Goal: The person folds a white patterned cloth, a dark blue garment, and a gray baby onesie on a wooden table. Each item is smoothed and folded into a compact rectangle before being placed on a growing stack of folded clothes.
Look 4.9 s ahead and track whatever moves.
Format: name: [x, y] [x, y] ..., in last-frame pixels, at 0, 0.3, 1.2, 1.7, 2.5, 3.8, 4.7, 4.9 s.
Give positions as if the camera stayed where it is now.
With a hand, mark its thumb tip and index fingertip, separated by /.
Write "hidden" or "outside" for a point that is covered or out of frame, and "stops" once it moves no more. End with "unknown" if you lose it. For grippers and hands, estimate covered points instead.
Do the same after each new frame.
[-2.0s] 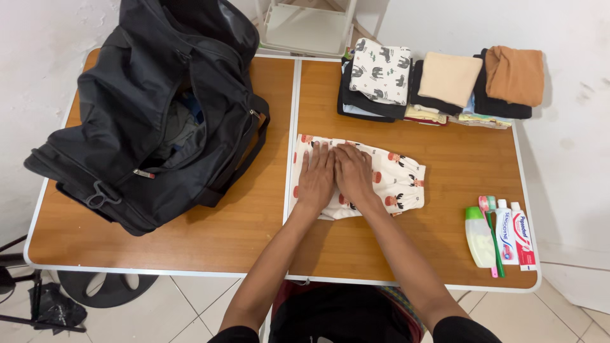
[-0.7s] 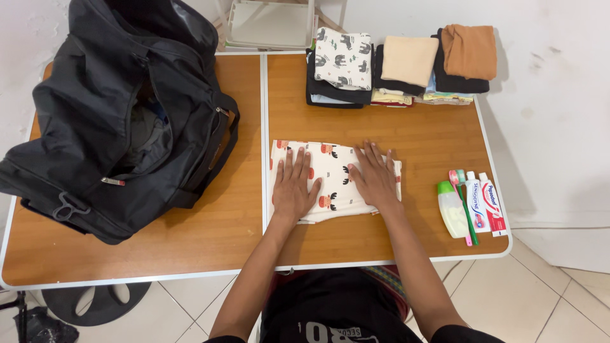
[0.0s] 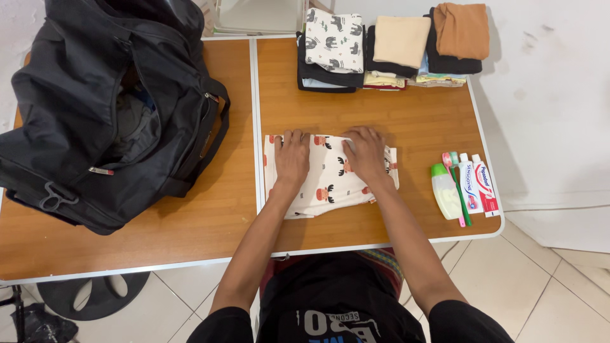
white patterned cloth with orange and black reindeer print: [329, 173] [328, 175] [328, 174] [328, 174] [330, 174] [310, 174] stops
left hand: [299, 151]/[305, 137] [297, 153]/[305, 141] [324, 169]/[317, 144] [340, 174]/[330, 145] [341, 173]/[330, 143] [324, 159]/[324, 156] [322, 162]/[314, 156] [325, 166]/[319, 152]
right hand: [345, 144]/[346, 136] [332, 140]/[333, 138] [325, 154]/[323, 145] [356, 154]/[364, 139] [387, 161]/[394, 161] [332, 171]/[340, 150] [336, 173]/[330, 164] [337, 170]/[333, 157]

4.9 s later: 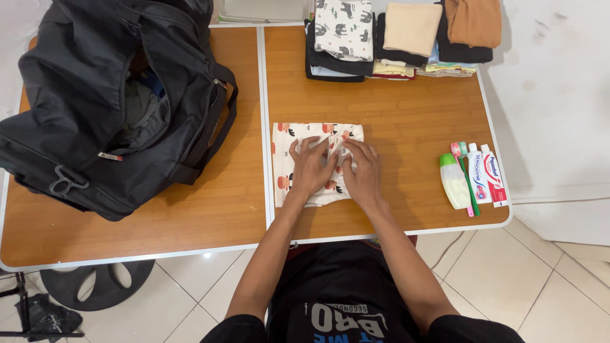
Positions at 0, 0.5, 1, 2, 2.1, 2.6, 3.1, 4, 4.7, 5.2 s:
left hand: [336, 155]/[329, 140] [338, 157]/[330, 130] [337, 159]/[332, 140] [333, 171]/[333, 147] [333, 171]/[334, 146] [345, 169]/[343, 144] [337, 157]/[336, 144] [294, 162]/[286, 138] [304, 173]/[291, 147] [313, 173]/[301, 149]
right hand: [348, 158]/[344, 145] [344, 157]/[342, 138] [343, 166]/[339, 140] [359, 159]/[366, 145] [358, 160]/[364, 151] [366, 159]/[371, 149] [353, 149]/[356, 135] [312, 170]/[313, 148] [318, 162]/[312, 148] [310, 157]/[303, 135]

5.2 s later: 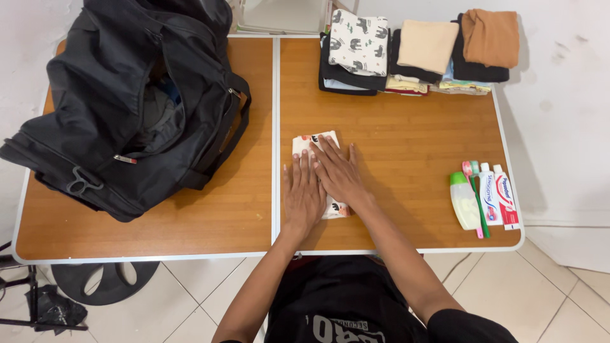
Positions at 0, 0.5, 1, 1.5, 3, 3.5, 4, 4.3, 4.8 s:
white patterned cloth with orange and black reindeer print: [320, 175] [320, 174] [322, 175] [324, 174] [342, 161] stops
left hand: [321, 183]/[311, 158] [324, 181]/[310, 154] [318, 170]/[293, 149] [319, 171]/[291, 142] [324, 183]/[345, 169] [328, 199]/[343, 162] [330, 204]/[340, 165] [332, 203]/[340, 166] [328, 199]/[339, 177]
right hand: [319, 167]/[314, 144] [320, 165]/[317, 142] [336, 162]/[348, 142] [335, 165]/[346, 140] [365, 190]/[352, 167] [352, 194]/[351, 169] [344, 201]/[338, 187] [346, 201]/[340, 187] [341, 215]/[344, 187]

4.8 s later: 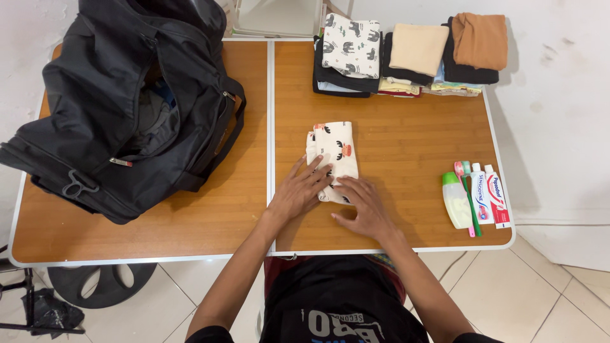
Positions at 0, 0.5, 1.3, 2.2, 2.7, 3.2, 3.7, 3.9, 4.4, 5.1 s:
white patterned cloth with orange and black reindeer print: [333, 163] [332, 162] [334, 143] [331, 144] [330, 147] [330, 146] [330, 147] [329, 147] [326, 145] [325, 142]
left hand: [320, 200]/[331, 177] [324, 190]/[328, 176] [324, 157]/[310, 141] [324, 154]/[308, 142] [318, 152]/[308, 143] [322, 154]/[307, 143] [329, 150]/[325, 157] [332, 157]/[327, 158] [324, 153]/[304, 136] [317, 154]/[310, 139]
right hand: [333, 215]/[335, 187] [345, 195]/[343, 172] [344, 143]/[346, 141] [325, 138]/[323, 120] [319, 132]/[322, 128] [318, 129]/[319, 127] [327, 131]/[325, 131] [326, 128]/[324, 131] [313, 124]/[319, 128] [330, 147]/[327, 133]

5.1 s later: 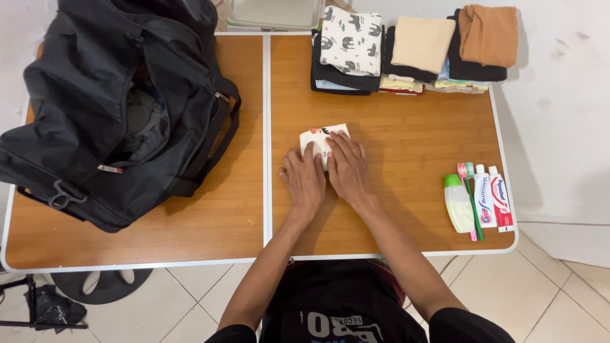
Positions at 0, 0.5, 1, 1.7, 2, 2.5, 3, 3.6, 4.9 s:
white patterned cloth with orange and black reindeer print: [326, 148] [328, 145] [329, 144] [335, 146] [352, 132] [425, 59] [432, 32] [423, 34] [424, 48]
left hand: [317, 160]/[310, 144] [325, 157]/[318, 134] [327, 155]/[318, 135] [328, 157]/[324, 138] [337, 141]/[339, 121] [406, 61]/[417, 38] [418, 29]/[424, 9] [427, 32]/[425, 11] [414, 54]/[426, 25]
right hand: [331, 154]/[328, 139] [334, 153]/[334, 131] [336, 151]/[341, 129] [342, 156]/[347, 133] [360, 141]/[367, 117] [429, 72]/[448, 44] [439, 39]/[454, 16] [433, 30]/[443, 13] [428, 45]/[439, 28]

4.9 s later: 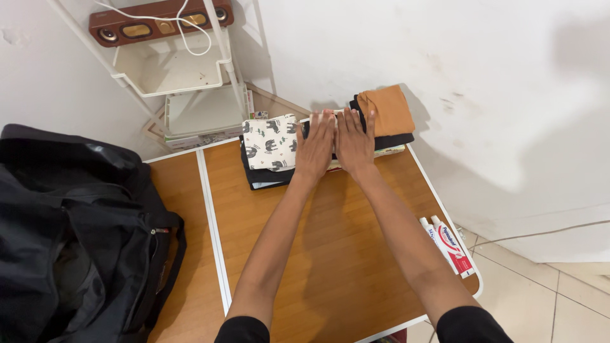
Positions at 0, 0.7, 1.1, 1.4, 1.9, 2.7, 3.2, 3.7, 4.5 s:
left hand: [328, 139]/[329, 114] [333, 144]/[329, 122] [333, 158]/[329, 134] [332, 178]/[329, 155] [329, 228]/[325, 208] [322, 256]/[316, 235] [294, 255]/[288, 237] [224, 266]/[213, 250] [79, 304]/[46, 295]
right hand: [337, 130]/[342, 112] [343, 140]/[348, 121] [346, 160]/[346, 141] [345, 178]/[344, 161] [334, 227]/[332, 210] [328, 253]/[325, 236] [300, 251]/[296, 236] [230, 259]/[222, 246] [79, 291]/[67, 282]

